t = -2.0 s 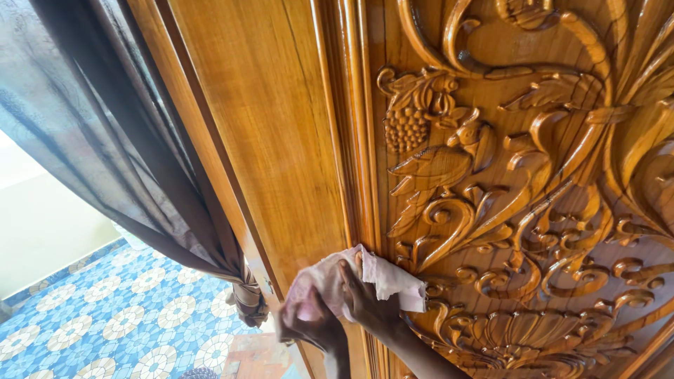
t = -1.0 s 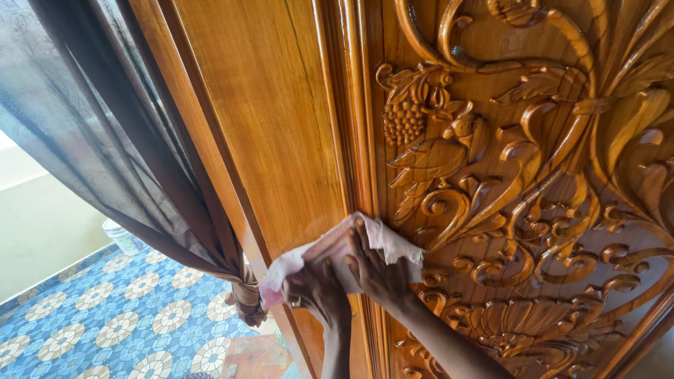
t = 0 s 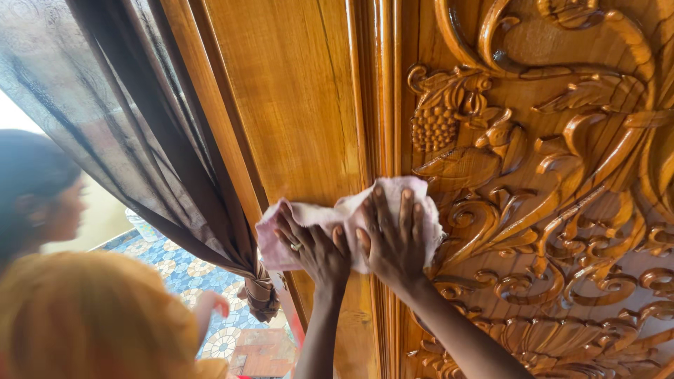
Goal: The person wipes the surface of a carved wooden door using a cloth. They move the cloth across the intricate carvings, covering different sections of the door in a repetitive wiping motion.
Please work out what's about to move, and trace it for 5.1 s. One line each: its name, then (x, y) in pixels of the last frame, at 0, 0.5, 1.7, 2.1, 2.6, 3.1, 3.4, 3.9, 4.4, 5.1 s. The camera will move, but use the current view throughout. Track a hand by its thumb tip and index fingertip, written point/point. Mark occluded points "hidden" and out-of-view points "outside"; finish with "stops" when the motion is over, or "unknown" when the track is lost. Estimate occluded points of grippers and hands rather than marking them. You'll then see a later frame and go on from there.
pale pink cloth: (348, 224) (375, 306) (485, 293) (605, 309) outside outside outside outside outside (672, 332)
left hand: (338, 222)/(295, 209) (376, 315)/(356, 298) (516, 312)/(500, 285) (613, 320)/(587, 283) outside outside outside outside outside (635, 340)/(642, 313)
right hand: (360, 228)/(367, 197) (382, 315)/(387, 291) (543, 323)/(539, 309) outside outside outside outside outside outside (673, 324)/outside

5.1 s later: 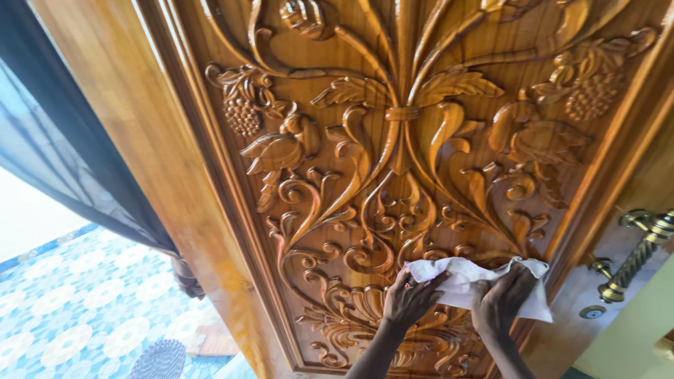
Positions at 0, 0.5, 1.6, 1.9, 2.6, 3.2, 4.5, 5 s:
pale pink cloth: (472, 284) (409, 282) (237, 271) (243, 256) (215, 177) (338, 195) (252, 183) (344, 177)
left hand: (443, 292)/(446, 268) (380, 300)/(379, 274) (178, 277)/(178, 276) (234, 268)/(205, 251) (207, 188)/(163, 166) (324, 232)/(323, 200) (225, 214)/(203, 183) (321, 196)/(293, 160)
right hand: (481, 279)/(522, 265) (412, 277)/(446, 260) (255, 286)/(251, 261) (255, 273)/(253, 247) (219, 192)/(228, 156) (349, 202)/(362, 179) (265, 190)/(269, 156) (357, 191)/(382, 154)

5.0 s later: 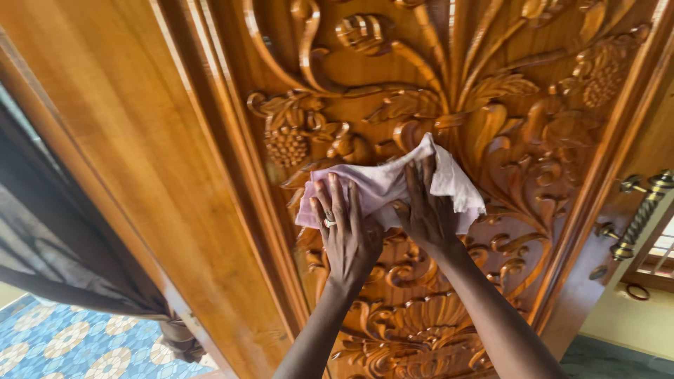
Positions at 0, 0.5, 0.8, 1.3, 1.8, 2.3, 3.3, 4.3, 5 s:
pale pink cloth: (390, 192) (516, 160) (585, 150) (573, 216) (551, 215) (511, 194) (357, 220) (383, 261) (426, 242)
left hand: (374, 214)/(346, 182) (510, 177)/(486, 144) (586, 172)/(574, 136) (567, 241)/(577, 209) (556, 221)/(561, 190) (490, 204)/(478, 172) (307, 251)/(293, 224) (362, 292)/(343, 277) (424, 261)/(395, 239)
right hand: (397, 203)/(414, 165) (515, 178)/(535, 147) (597, 163)/(627, 128) (577, 234)/(594, 208) (530, 237)/(560, 210) (496, 202)/(525, 171) (318, 237)/(319, 203) (383, 267)/(384, 237) (434, 246)/(448, 215)

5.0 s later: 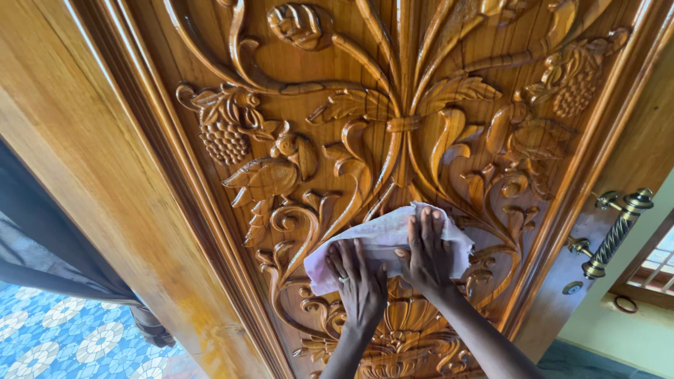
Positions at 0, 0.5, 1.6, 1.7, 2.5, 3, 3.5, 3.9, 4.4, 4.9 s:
pale pink cloth: (388, 244) (364, 220) (298, 279) (300, 284) (368, 282) (427, 268) (493, 256) (554, 232) (562, 217) (574, 172)
left hand: (382, 264)/(353, 240) (357, 228)/(340, 193) (280, 296)/(272, 274) (285, 305)/(277, 283) (359, 301)/(352, 276) (421, 288)/(422, 263) (501, 267)/(507, 235) (535, 248)/(538, 214) (548, 241)/(551, 204) (552, 183)/(552, 137)
right hand: (397, 248)/(414, 217) (368, 226)/(388, 198) (288, 291)/(281, 266) (288, 296)/(281, 273) (366, 291)/(368, 261) (429, 273)/(429, 253) (533, 266)/(534, 259) (577, 235)/(592, 218) (563, 230)/(600, 207) (579, 182)/(624, 149)

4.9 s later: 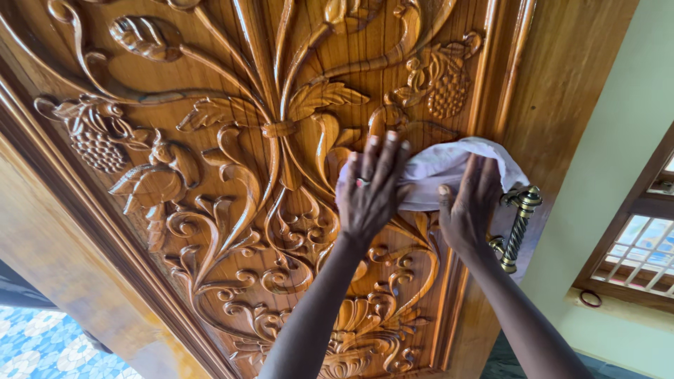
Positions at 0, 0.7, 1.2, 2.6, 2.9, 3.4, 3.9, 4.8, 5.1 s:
pale pink cloth: (434, 177) (307, 190) (317, 172) (275, 169) (211, 178) (193, 186) (111, 217) (41, 219) (45, 236)
left hand: (415, 187)/(405, 143) (277, 225)/(249, 202) (265, 234)/(244, 212) (260, 197)/(231, 161) (181, 208)/(146, 171) (111, 211)/(106, 203) (12, 236)/(7, 240) (14, 215)/outside (25, 238)/outside
right hand: (444, 186)/(477, 154) (275, 218)/(262, 192) (302, 185)/(300, 150) (263, 185)/(266, 143) (201, 198)/(203, 157) (175, 204)/(173, 164) (106, 237)/(80, 203) (56, 239)/(41, 204) (57, 251)/(44, 214)

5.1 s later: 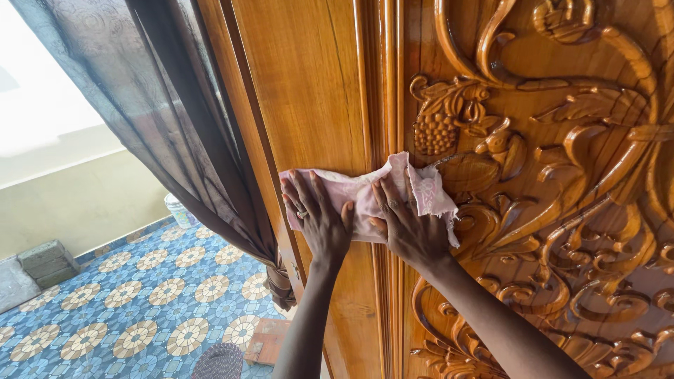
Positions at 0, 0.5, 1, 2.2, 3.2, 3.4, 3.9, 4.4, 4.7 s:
pale pink cloth: (369, 202) (369, 243) (378, 298) (481, 252) (597, 237) (560, 210) (503, 200) (584, 192) (644, 195)
left hand: (352, 200)/(310, 173) (350, 246)/(316, 221) (371, 304)/(338, 283) (489, 261)/(445, 227) (589, 237)/(565, 189) (552, 209)/(521, 159) (483, 206)/(451, 172) (557, 197)/(532, 160) (618, 208)/(592, 168)
right hand: (372, 219)/(377, 182) (368, 259)/(378, 231) (377, 316)/(377, 289) (509, 259)/(517, 223) (596, 250)/(634, 214) (563, 224)/(602, 186) (503, 211)/(495, 168) (567, 189)/(586, 147) (626, 194)/(661, 150)

